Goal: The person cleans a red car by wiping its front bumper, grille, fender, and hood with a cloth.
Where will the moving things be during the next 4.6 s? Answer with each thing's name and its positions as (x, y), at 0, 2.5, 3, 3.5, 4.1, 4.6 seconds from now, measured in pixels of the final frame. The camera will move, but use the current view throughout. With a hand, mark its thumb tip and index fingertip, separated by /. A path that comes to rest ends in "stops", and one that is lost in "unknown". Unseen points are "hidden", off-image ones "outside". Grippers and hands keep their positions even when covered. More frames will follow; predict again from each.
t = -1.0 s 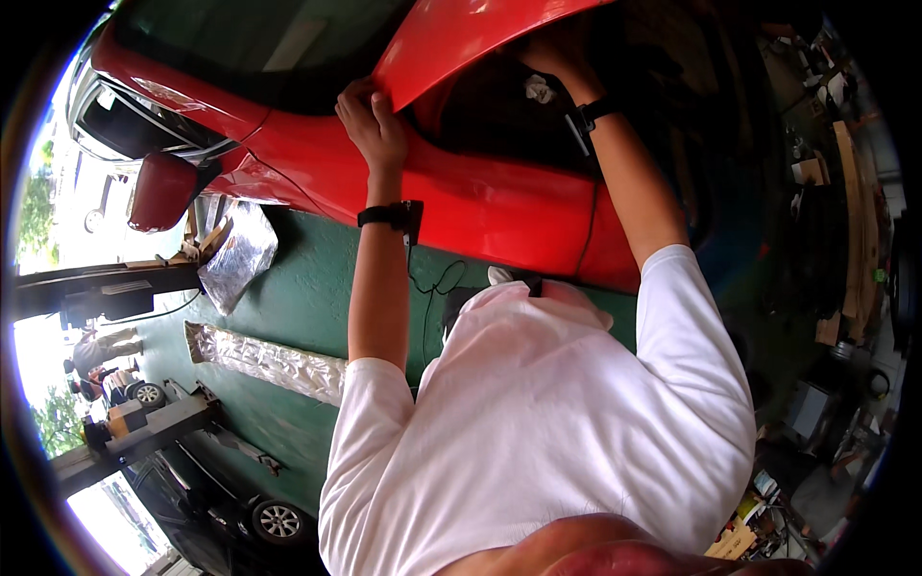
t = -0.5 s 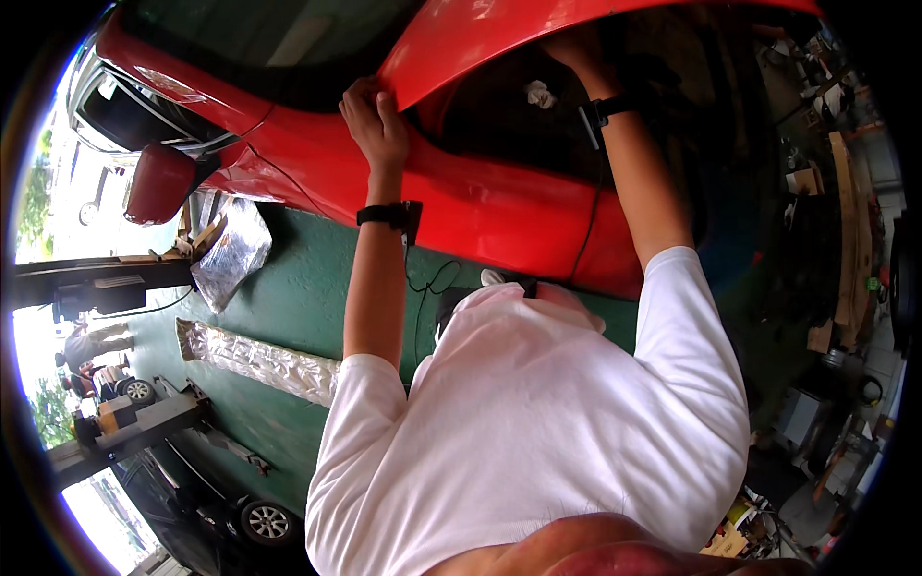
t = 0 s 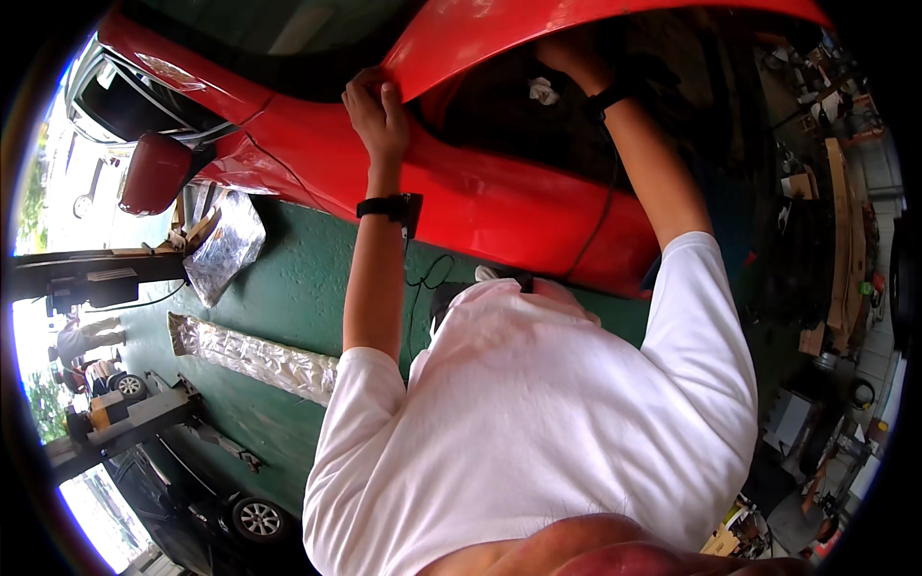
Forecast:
maroon cloth: hidden hidden (582, 78) (652, 122) (617, 171) (535, 193)
right hand: (523, 27)/(525, 1) (495, 43)/(495, 20) (590, 60)/(585, 41) (678, 117)/(677, 92) (638, 185)/(640, 141) (555, 194)/(553, 172)

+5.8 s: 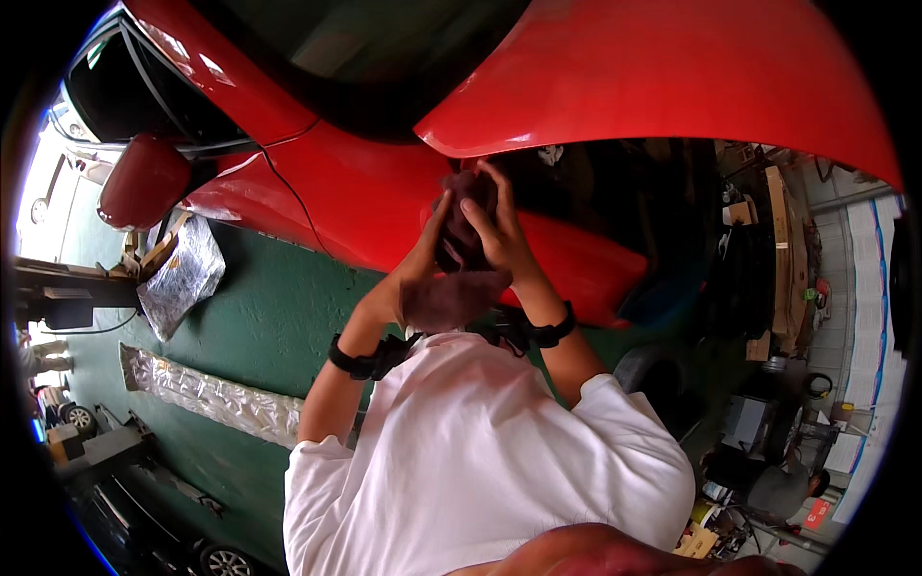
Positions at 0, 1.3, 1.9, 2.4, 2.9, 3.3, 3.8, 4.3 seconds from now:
maroon cloth: (461, 252) (662, 78) (458, 109) (687, 110) (500, 117) (668, 125) (587, 133) (448, 162)
left hand: (471, 275)/(449, 194) (630, 69)/(666, 35) (432, 112)/(463, 80) (660, 113)/(688, 56) (483, 123)/(488, 95) (647, 147)/(651, 94) (576, 173)/(584, 106) (455, 197)/(443, 142)
right hand: (468, 203)/(480, 166) (587, 233)/(590, 235) (587, 233)/(591, 235) (587, 231)/(590, 233) (590, 233)/(593, 234) (592, 230)/(595, 231) stops

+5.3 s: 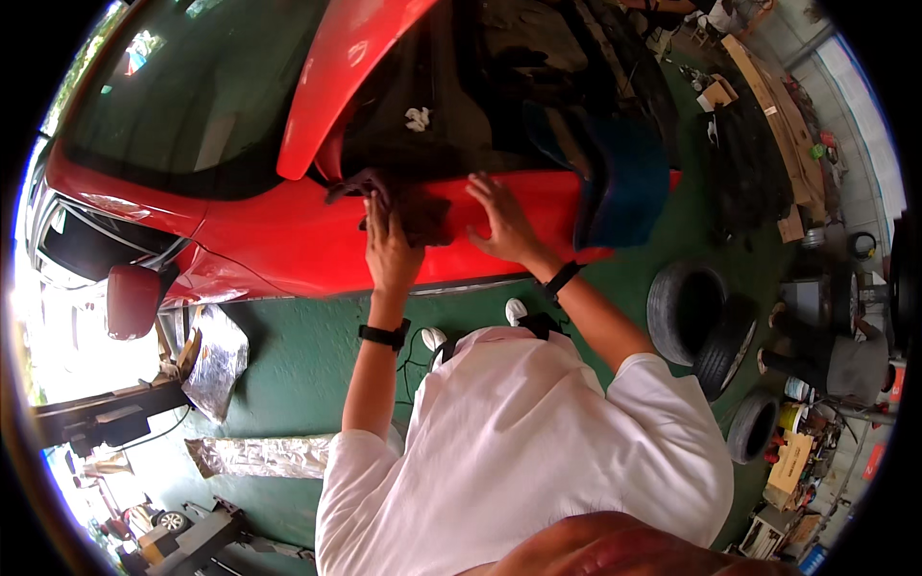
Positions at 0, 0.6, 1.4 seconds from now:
maroon cloth: (399, 210) (522, 223) (406, 223)
left hand: (414, 233)/(395, 198) (539, 260)/(528, 226) (439, 248)/(393, 210)
right hand: (468, 226)/(468, 186) (544, 259)/(537, 229) (436, 213)/(418, 195)

